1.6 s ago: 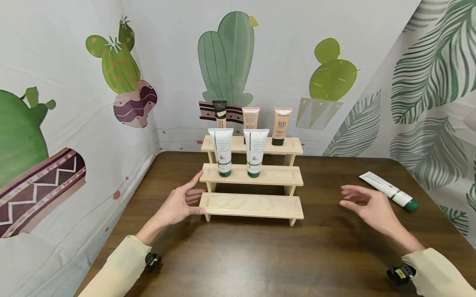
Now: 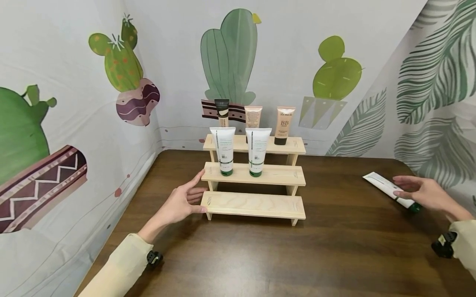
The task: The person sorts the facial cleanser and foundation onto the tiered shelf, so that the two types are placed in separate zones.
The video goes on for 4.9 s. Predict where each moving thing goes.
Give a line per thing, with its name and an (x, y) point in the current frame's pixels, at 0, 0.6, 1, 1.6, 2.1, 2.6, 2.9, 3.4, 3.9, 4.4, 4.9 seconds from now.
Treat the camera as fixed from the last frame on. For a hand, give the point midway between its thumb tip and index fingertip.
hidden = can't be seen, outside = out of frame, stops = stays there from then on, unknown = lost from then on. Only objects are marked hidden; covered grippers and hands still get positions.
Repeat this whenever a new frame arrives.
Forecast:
white facial cleanser tube with green cap: (392, 191) (393, 191) (389, 192) (377, 199) (371, 201) (364, 205) (363, 205) (361, 205) (355, 207) (354, 209) (352, 210)
right hand: (396, 186) (399, 189) (395, 192) (385, 199) (377, 203) (369, 204) (370, 204) (369, 205) (360, 206) (358, 209) (355, 211)

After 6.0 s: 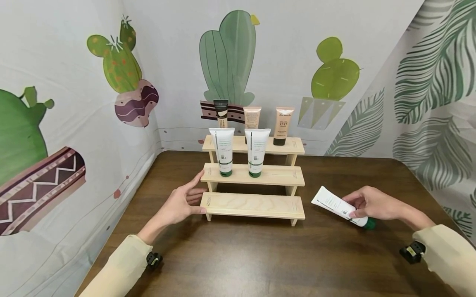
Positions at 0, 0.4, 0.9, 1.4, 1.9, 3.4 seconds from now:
white facial cleanser tube with green cap: (343, 209) (340, 204) (337, 198) (334, 189) (328, 175) hidden
right hand: (347, 211) (346, 208) (342, 201) (341, 194) (334, 181) unknown

